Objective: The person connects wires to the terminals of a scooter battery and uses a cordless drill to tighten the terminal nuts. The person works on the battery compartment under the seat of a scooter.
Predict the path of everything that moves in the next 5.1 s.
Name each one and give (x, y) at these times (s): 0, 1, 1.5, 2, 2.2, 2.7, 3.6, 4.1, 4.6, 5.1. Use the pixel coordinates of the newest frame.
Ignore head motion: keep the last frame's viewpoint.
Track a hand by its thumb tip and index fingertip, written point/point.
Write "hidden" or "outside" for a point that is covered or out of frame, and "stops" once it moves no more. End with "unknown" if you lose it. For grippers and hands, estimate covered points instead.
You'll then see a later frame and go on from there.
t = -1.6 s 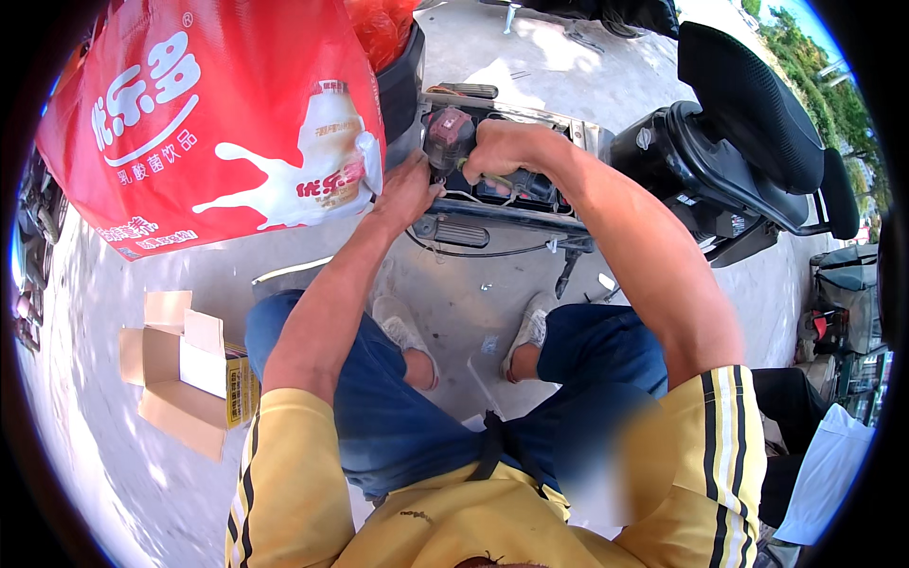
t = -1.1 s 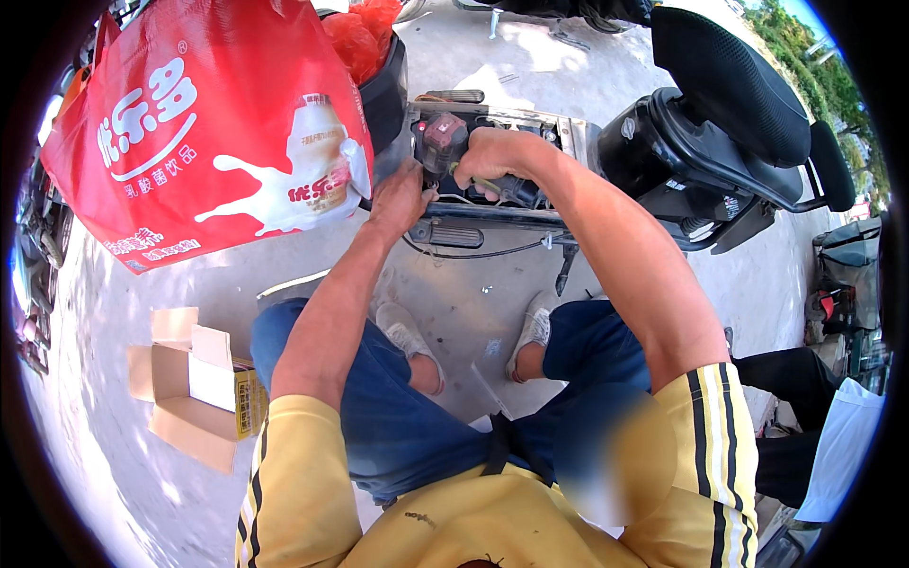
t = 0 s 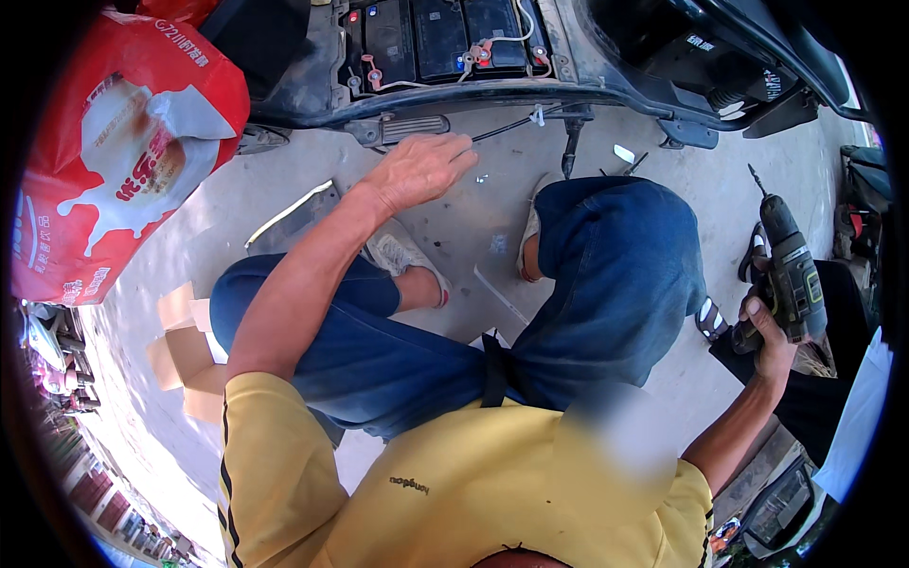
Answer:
left hand: (459, 167)/(466, 159) (470, 182)/(471, 174) (479, 172)/(484, 157) (510, 174)/(514, 170) (511, 177)/(515, 174) (531, 172)/(528, 170) (366, 67)/(365, 65) (391, 62)/(398, 53) (341, 56)/(346, 50) (365, 54)/(367, 47)
right hand: (749, 295)/(767, 259) (582, 356)/(589, 351) (590, 313)/(599, 308) (622, 326)/(634, 324) (656, 321)/(668, 315) (746, 188)/(758, 168) (484, 53)/(491, 50) (512, 63)/(518, 59) (444, 56)/(449, 52) (467, 72)/(478, 73)

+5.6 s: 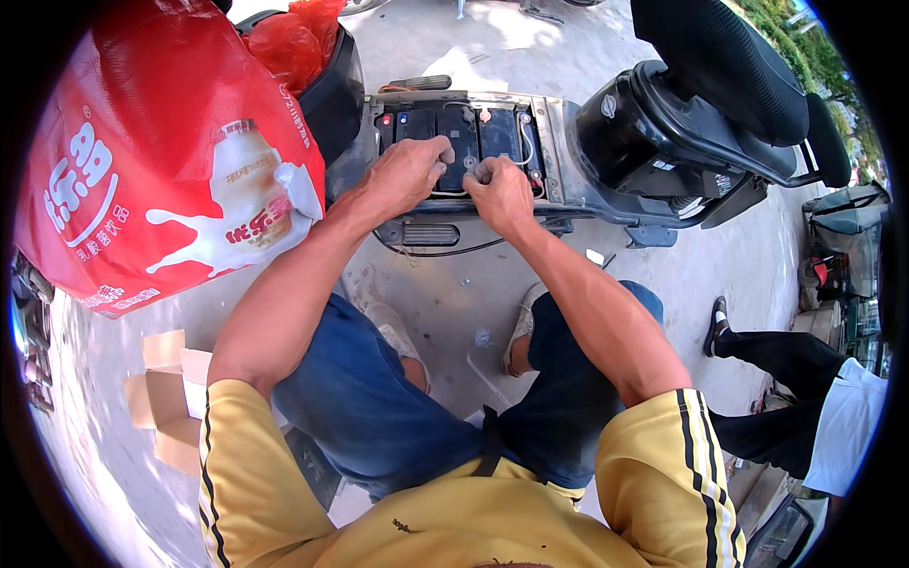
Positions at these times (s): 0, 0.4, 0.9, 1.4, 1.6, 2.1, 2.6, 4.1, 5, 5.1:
grey and green cordless drill: hidden hidden hidden hidden hidden hidden hidden hidden (642, 199) (596, 176)
grey battery jumper wire with terminal caps: (446, 193) (446, 198) (429, 197) (436, 195) (435, 195) (430, 191) (426, 198) (383, 189) (428, 197) (433, 196)
left hand: (439, 164)/(443, 156) (449, 161)/(451, 155) (448, 162)/(448, 157) (457, 167)/(459, 164) (460, 169)/(462, 165) (461, 160)/(462, 157) (461, 170)/(462, 169) (456, 164)/(454, 165) (459, 168)/(458, 171) (464, 167)/(465, 170)
right hand: (469, 179)/(480, 180) (484, 177)/(487, 181) (466, 184)/(474, 187) (465, 186)/(477, 189) (467, 187)/(474, 189) (470, 184)/(475, 182) (507, 186)/(513, 184) (545, 399)/(558, 399) (629, 240)/(624, 219) (588, 223)/(587, 215)

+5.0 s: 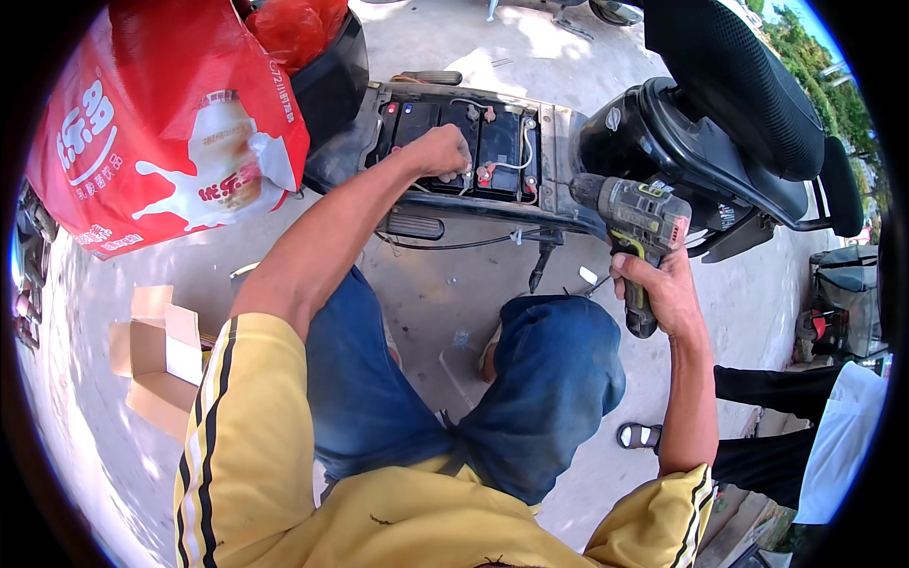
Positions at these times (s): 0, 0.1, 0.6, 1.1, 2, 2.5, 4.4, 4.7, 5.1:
grey and green cordless drill: (639, 220) (594, 190) (540, 172) (523, 160) (504, 139) (500, 136) (492, 139) (493, 140) (484, 148)
right hand: (618, 260)/(618, 238) (579, 236)/(579, 228) (533, 214)/(538, 220) (525, 202)/(532, 208) (511, 182)/(523, 185) (510, 179)/(524, 181) (512, 179)/(530, 180) (513, 179)/(531, 182) (523, 179)/(534, 176)

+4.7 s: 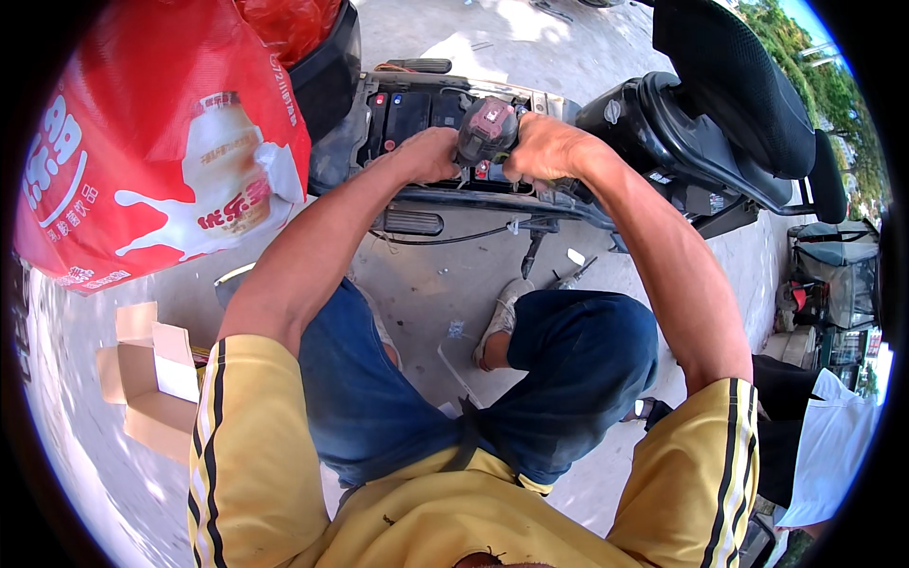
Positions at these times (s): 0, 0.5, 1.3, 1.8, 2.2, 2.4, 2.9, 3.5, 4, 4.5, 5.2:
grey and green cordless drill: (489, 132) (477, 140) (679, 250) hidden hidden hidden hidden hidden hidden hidden hidden
grey battery jumper wire with terminal caps: hidden hidden hidden hidden hidden hidden hidden (711, 344) (501, 268) (504, 272) (546, 217)
left hand: (451, 169)/(465, 153) (452, 168)/(461, 153) (453, 172)/(461, 153) (482, 210)/(486, 162) (488, 249)/(493, 218) (441, 329)/(441, 325) (334, 267)/(330, 260) (363, 263)/(366, 257) (444, 309)/(452, 307) (450, 286)/(452, 282) (430, 276)/(428, 271)
right hand: (511, 172)/(528, 174) (519, 171)/(529, 167) (650, 276)/(659, 260) (545, 406)/(552, 404) (528, 403)/(534, 399) (532, 399)/(537, 394) (542, 405)/(546, 400) (708, 351)/(717, 339) (498, 275)/(495, 249) (508, 269)/(513, 264) (566, 226)/(564, 222)

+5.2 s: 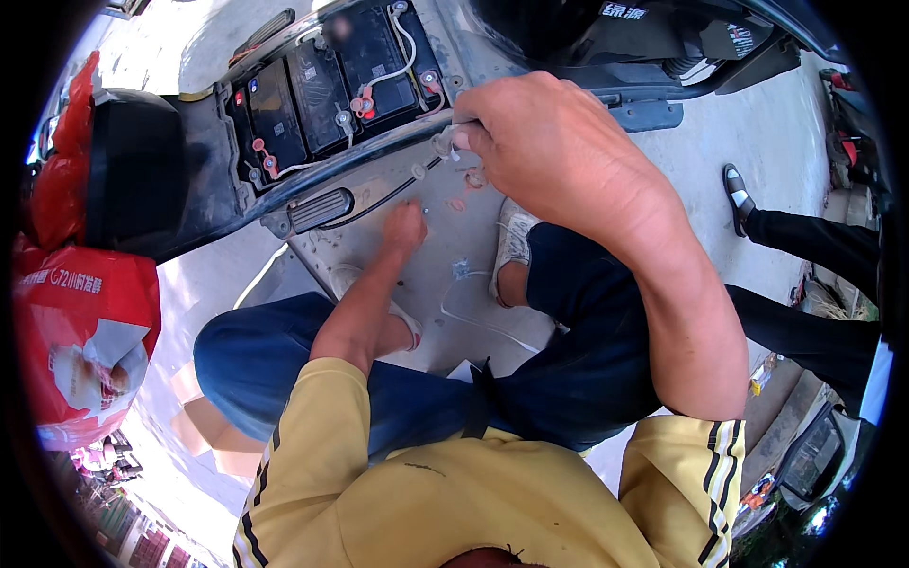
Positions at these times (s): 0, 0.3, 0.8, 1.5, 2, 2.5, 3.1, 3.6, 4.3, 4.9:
grey battery jumper wire with terminal caps: (452, 139) (432, 103) (340, 119) (335, 124) (363, 151) (268, 70) (255, 68) (253, 77) (250, 81) (254, 74)
left hand: (419, 217)/(416, 211) (441, 240)/(447, 230) (310, 188)/(300, 174) (312, 157)/(313, 132) (337, 174)/(333, 160) (253, 100)/(250, 102) (238, 101)/(236, 94) (237, 113)/(237, 105) (244, 111)/(242, 105) (245, 103)/(241, 104)
right hand: (486, 141)/(488, 133) (447, 92)/(453, 90) (362, 111)/(365, 112) (351, 122)/(349, 113) (386, 159)/(375, 136) (289, 53)/(288, 51) (277, 54)/(272, 54) (279, 63)/(275, 67) (280, 76)/(279, 78) (307, 49)/(301, 49)

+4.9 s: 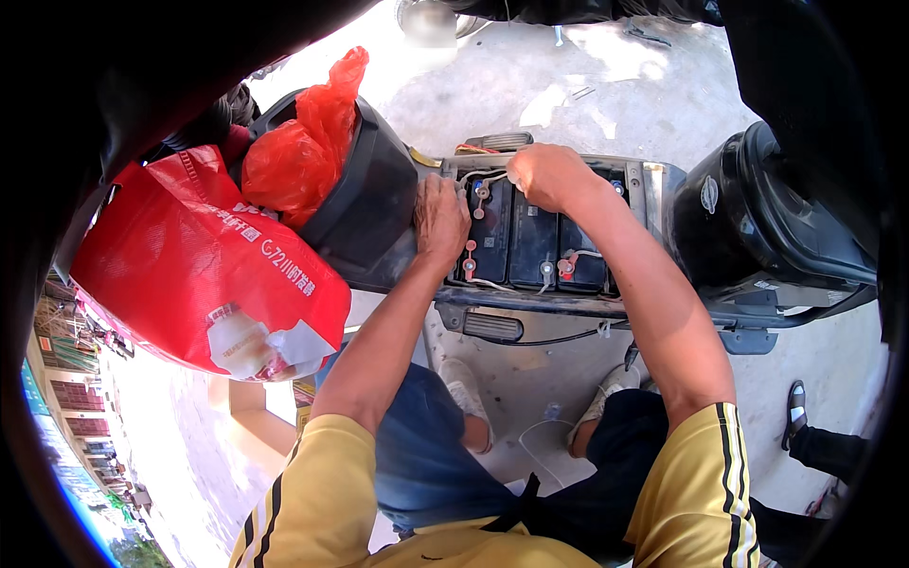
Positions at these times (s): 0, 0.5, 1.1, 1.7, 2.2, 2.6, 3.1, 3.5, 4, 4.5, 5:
grey and green cordless drill: hidden hidden (618, 481) (656, 499) (651, 266) (511, 173) (501, 168) (488, 162) (467, 145) (453, 146) (449, 146)
left hand: (462, 191)/(457, 189) (466, 181)/(458, 179) (448, 180)/(440, 178) (465, 186)/(461, 184) stops
right hand: (537, 184)/(530, 179) (723, 306)/(722, 293) (586, 488)/(611, 492) (638, 509)/(647, 503) (625, 336)/(634, 318) (512, 221)/(524, 221) (505, 214)/(523, 220) (500, 206)/(519, 209) (485, 188)/(505, 195) (479, 188)/(501, 194) (481, 186)/(495, 187)

